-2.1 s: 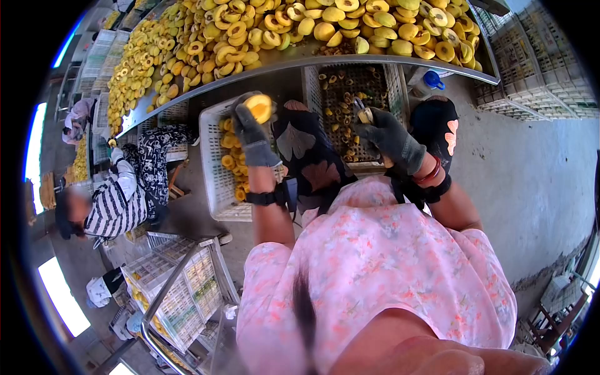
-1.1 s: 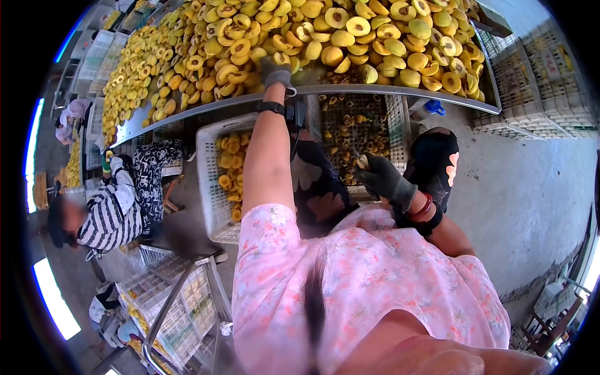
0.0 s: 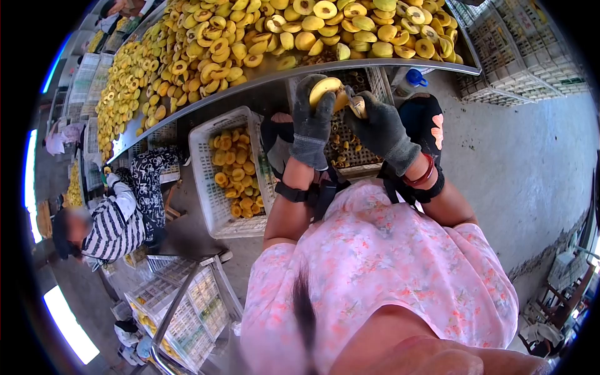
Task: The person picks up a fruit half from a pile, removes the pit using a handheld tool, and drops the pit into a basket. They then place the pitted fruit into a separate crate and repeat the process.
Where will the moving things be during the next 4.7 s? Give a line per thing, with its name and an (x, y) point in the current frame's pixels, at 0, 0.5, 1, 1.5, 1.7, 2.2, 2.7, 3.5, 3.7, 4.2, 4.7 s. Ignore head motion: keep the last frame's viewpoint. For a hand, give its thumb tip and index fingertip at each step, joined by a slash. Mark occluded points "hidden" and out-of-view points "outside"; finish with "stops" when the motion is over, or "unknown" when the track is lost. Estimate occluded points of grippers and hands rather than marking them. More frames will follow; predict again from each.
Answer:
pitting tool with wooden handle: (357, 105) (348, 111) (347, 121) (348, 123) (344, 123) (347, 118) (340, 100) (335, 133) (345, 127) (358, 124) (352, 123)
yellow peach half: (327, 93) (333, 95) (335, 99) (214, 127) hidden hidden hidden hidden hidden hidden hidden
yellow peach half: (287, 63) (287, 63) (287, 63) (287, 63) (287, 63) (290, 55) (325, 84) (297, 99) (214, 114) hidden hidden
yellow peach half: hidden hidden hidden hidden hidden hidden hidden hidden hidden (275, 21) (292, 42)
left hand: (331, 94)/(322, 79) (332, 95)/(328, 81) (332, 102)/(334, 86) (218, 117)/(206, 123) (247, 81)/(232, 86) (294, 56)/(273, 49) (318, 82)/(320, 74) (281, 97)/(291, 92) (226, 106)/(211, 108) (281, 25)/(264, 18) (295, 45)/(281, 34)
right hand: (347, 115)/(355, 100) (343, 129)/(341, 117) (344, 141)/(341, 141) (342, 136)/(348, 131) (341, 136)/(347, 134) (343, 130)/(349, 126) (335, 111)/(342, 101) (335, 151)/(336, 151) (343, 141)/(344, 137) (355, 131)/(360, 129) (350, 136)/(355, 132)

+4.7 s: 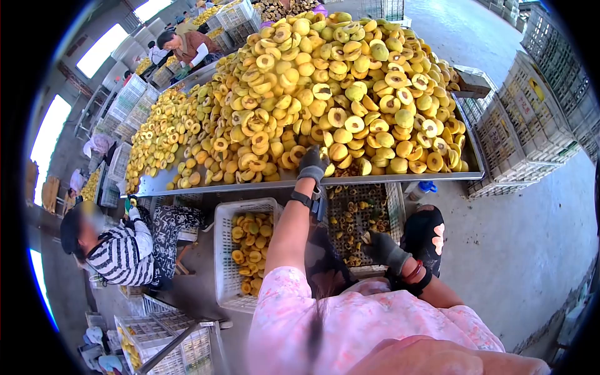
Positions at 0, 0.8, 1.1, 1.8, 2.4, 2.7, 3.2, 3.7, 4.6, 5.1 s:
pitting tool with wooden handle: (366, 237) (370, 225) (370, 225) (366, 226) (366, 234) (366, 242) (360, 249) (359, 245) (376, 213) (378, 211)
yellow peach half: (323, 153) (346, 203) (357, 216) (358, 215) (360, 219) (360, 226) (328, 209) hidden hidden hidden
yellow peach half: hidden (333, 172) (333, 172) (333, 172) (333, 172) (333, 172) (333, 172) (333, 172) (338, 189) (360, 222)
yellow peach half: hidden hidden hidden hidden hidden hidden hidden hidden (346, 189) (368, 218)
peach pit: hidden (344, 205) (357, 219) (361, 219) (360, 225) (361, 231) (355, 236) hidden hidden hidden
left hand: (326, 156)/(315, 143) (321, 198)/(343, 185) (342, 220)/(355, 198) (355, 229)/(352, 201) (351, 227)/(357, 204) (353, 230)/(362, 211) (308, 207)/(323, 201) (295, 180)/(279, 171) (337, 195)/(336, 178) (364, 225)/(360, 205)
right hand: (363, 248)/(368, 245) (363, 235)/(368, 226) (362, 235)/(366, 225) (357, 237)/(359, 228) (359, 250)/(359, 245) (360, 259)/(365, 260) (357, 267)/(356, 264) (356, 258)/(357, 253) (363, 225)/(366, 218) (364, 227)/(369, 207)

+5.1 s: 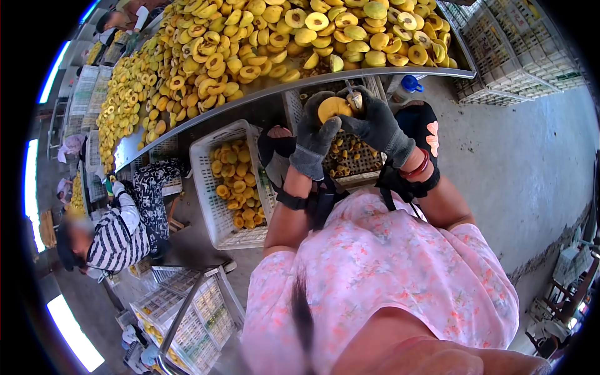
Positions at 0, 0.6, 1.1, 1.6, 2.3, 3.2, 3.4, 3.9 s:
pitting tool with wooden handle: (354, 99) (369, 51) (348, 86) (335, 118) (358, 105) (342, 120) (340, 124) (338, 125)
yellow peach half: (331, 111) (306, 98) (297, 95) (313, 108) (323, 104) (321, 110) stops
yellow peach half: (342, 109) (362, 54) (354, 61) stops
peach pit: hidden (309, 100) (303, 99) (322, 109) (327, 102) hidden hidden hidden
left hand: (338, 116)/(331, 95) (284, 95)/(311, 88) (280, 95)/(293, 81) (303, 108)/(311, 90) (324, 108)/(311, 80) (329, 117)/(319, 92) (325, 120)/(317, 96) (330, 118)/(321, 96)
right hand: (338, 119)/(342, 96) (355, 63)/(367, 49) (343, 100)/(342, 83) (331, 130)/(331, 120) (345, 115)/(341, 108) (336, 131)/(333, 115) (332, 137)/(324, 121) (333, 133)/(330, 119)

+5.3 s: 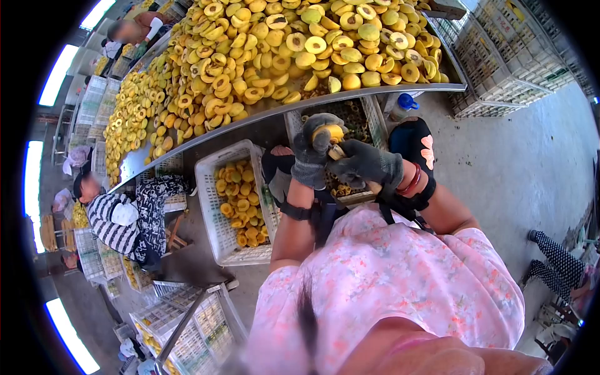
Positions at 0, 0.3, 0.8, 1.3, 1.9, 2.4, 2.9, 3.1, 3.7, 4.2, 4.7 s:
pitting tool with wooden handle: (337, 152) (331, 154) (335, 166) (350, 158) (347, 135) (351, 125) (338, 139) (339, 138) (339, 143) (339, 145) (327, 155)
yellow peach half: (328, 134) (327, 133) (208, 180) hidden hidden hidden hidden hidden hidden hidden hidden
pale greenish peach half: (334, 84) (334, 84) (334, 84) (335, 84) (309, 93) (326, 125) (313, 125) (317, 125) (322, 129) (325, 132) (316, 140)
peach pit: hidden (328, 141) (333, 156) hidden hidden hidden hidden hidden hidden hidden hidden
peach pit: hidden hidden hidden hidden (310, 96) (330, 129) (318, 127) (326, 128) hidden hidden hidden
left hand: (324, 133)/(331, 119) (313, 124)/(328, 120) (210, 165)/(201, 171) (327, 83)/(338, 74) (309, 95)/(305, 86) (333, 132)/(317, 110) (301, 124)/(303, 113) (312, 127)/(309, 116) (324, 142)/(318, 118) (321, 142)/(323, 120) (287, 135)/(317, 124)
right hand: (334, 168)/(333, 169) (328, 171)/(327, 174) (334, 177)/(338, 174) (346, 169)/(350, 168) (340, 150)/(343, 145) (338, 135)/(343, 124) (331, 151)/(330, 143) (331, 150)/(330, 141) (337, 160)/(329, 154) (337, 163)/(331, 160) (328, 171)/(319, 162)

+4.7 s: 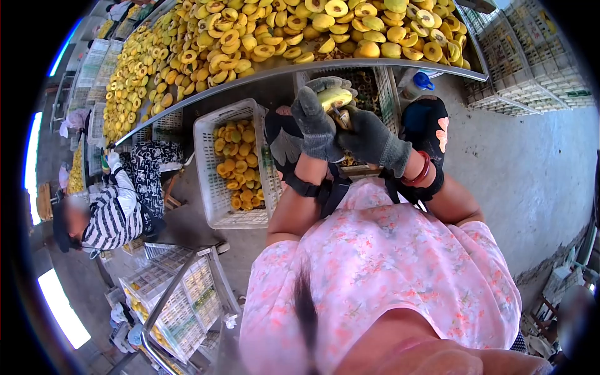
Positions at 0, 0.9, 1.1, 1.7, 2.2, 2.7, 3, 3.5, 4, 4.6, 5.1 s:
pitting tool with wooden handle: (341, 118) (341, 123) (343, 127) (340, 132) (329, 129) (335, 124) (343, 120) (352, 122) (352, 97) (379, 87) (365, 97)
pale greenish peach half: (335, 97) (334, 104) (337, 109) (334, 113) (314, 104) (218, 151) hidden hidden hidden hidden hidden
yellow peach half: (304, 58) (304, 58) (304, 58) (304, 58) (304, 58) (304, 58) (304, 58) (310, 51) (323, 70) (340, 89) (328, 87)
peach pit: hidden hidden hidden hidden (327, 114) (340, 117) hidden hidden hidden hidden hidden
peach pit: hidden hidden hidden hidden hidden hidden hidden hidden hidden (344, 94) (332, 92)
left hand: (301, 90)/(334, 83) (302, 90)/(338, 91) (310, 92)/(341, 98) (323, 94)/(346, 102) (282, 83)/(322, 88) (206, 144)/(215, 147) (245, 97)/(237, 100) (314, 54)/(291, 51) (317, 61)/(316, 55) (347, 97)/(329, 74) (338, 90)/(320, 72)
right hand: (340, 135)/(331, 125) (337, 140)/(335, 135) (338, 142)/(336, 135) (338, 149)/(336, 144) (330, 148)/(325, 144) (330, 129)/(332, 118) (333, 128)/(338, 128) (346, 131)/(350, 130) (345, 108)/(345, 102) (356, 94)/(358, 88) (348, 104)/(352, 95)

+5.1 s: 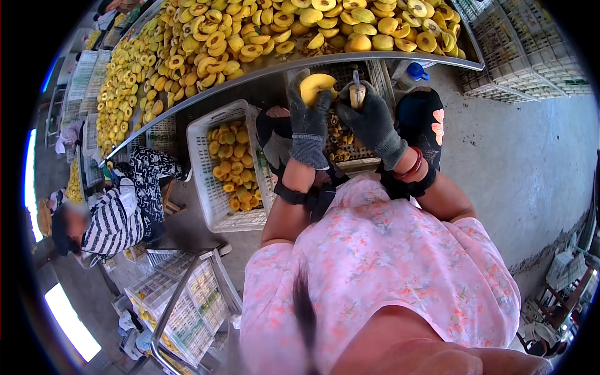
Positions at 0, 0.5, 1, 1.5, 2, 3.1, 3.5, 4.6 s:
pitting tool with wooden handle: (357, 95) (343, 103) (341, 108) (340, 119) (332, 134) (359, 100) (369, 82) (344, 108)
yellow peach half: (317, 87) (322, 90) (325, 92) (330, 99) (293, 94) hidden hidden hidden
yellow peach half: (316, 40) (316, 40) (316, 40) (316, 40) (316, 40) (312, 38) (341, 85) (328, 93)
peach pit: (322, 92) (331, 93) (330, 101) (329, 108) (329, 115) hidden hidden hidden
left hand: (328, 90)/(309, 72) (323, 91)/(311, 81) (330, 98)/(322, 80) (330, 103)/(326, 86) (271, 87)/(289, 79) (313, 47)/(306, 38) (344, 100)/(333, 73) (303, 94)/(332, 76)
right hand: (340, 103)/(343, 94) (334, 114)/(339, 99) (339, 126)/(331, 114) (336, 138)/(336, 138) (328, 153)/(327, 149) (350, 112)/(350, 105) (356, 84)/(351, 86) (336, 119)/(334, 100)

